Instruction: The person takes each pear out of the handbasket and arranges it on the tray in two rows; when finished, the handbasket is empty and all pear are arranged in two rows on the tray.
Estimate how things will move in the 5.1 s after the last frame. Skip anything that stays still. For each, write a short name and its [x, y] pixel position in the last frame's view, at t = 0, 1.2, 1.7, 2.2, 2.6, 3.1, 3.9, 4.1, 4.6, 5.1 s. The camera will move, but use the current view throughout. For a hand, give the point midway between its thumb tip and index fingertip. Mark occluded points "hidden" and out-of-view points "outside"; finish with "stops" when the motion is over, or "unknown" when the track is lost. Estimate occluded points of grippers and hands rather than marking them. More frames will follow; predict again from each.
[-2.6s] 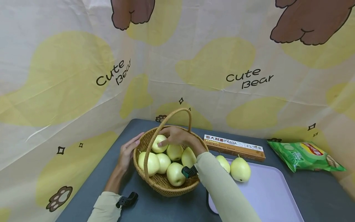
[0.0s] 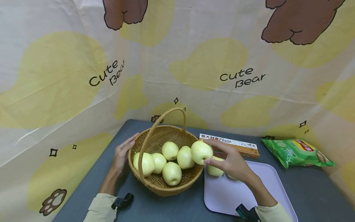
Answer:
pale yellow pear: [202, 152] [241, 160] [254, 163] [257, 169] [256, 171] [256, 173] [255, 170] stops
right hand: [202, 152] [242, 160] [256, 163] [258, 167] [256, 169] [255, 171] [255, 167] stops

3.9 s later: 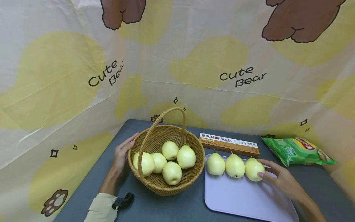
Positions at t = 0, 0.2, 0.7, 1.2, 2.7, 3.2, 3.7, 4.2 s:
right hand: [255, 166] [255, 166] [256, 167] [256, 166] [236, 157] [217, 153] [202, 150] [192, 148]

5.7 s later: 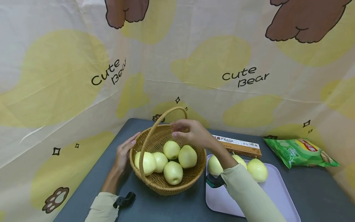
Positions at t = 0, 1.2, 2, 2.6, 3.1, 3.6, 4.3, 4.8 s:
pale yellow pear: [145, 163] [145, 163] [145, 163] [145, 163] [145, 164] [145, 164] [147, 163] [158, 155]
right hand: [168, 131] [153, 140] [148, 155] [144, 161] [141, 162] [140, 163] [142, 162] [153, 155]

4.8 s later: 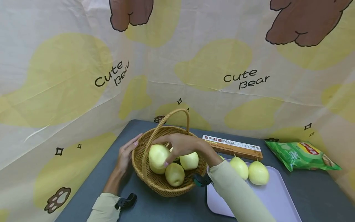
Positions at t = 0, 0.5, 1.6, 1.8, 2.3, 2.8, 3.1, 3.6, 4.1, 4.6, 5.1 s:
pale yellow pear: [160, 156] [180, 156] [229, 160] [236, 163] [253, 166] [270, 169] [279, 170] [284, 174] [282, 177] stops
right hand: [154, 155] [175, 155] [228, 160] [234, 161] [251, 164] [268, 167] [279, 166] [284, 170] [280, 175] stops

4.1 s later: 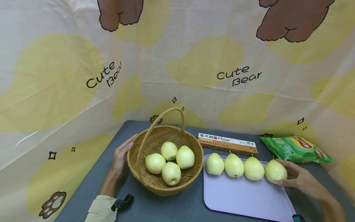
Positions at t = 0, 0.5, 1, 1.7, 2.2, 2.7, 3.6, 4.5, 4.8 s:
right hand: [275, 170] [274, 169] [274, 169] [276, 168] [280, 163] [268, 156] [220, 148] [192, 143] [183, 141]

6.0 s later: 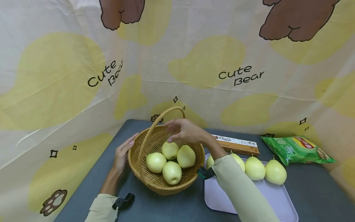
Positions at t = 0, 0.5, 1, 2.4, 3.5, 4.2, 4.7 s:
pale yellow pear: [156, 163] [156, 163] [156, 163] [155, 163] [154, 165] [153, 160] [158, 155]
right hand: [163, 134] [156, 141] [153, 146] [148, 160] [148, 164] [146, 161] [152, 152]

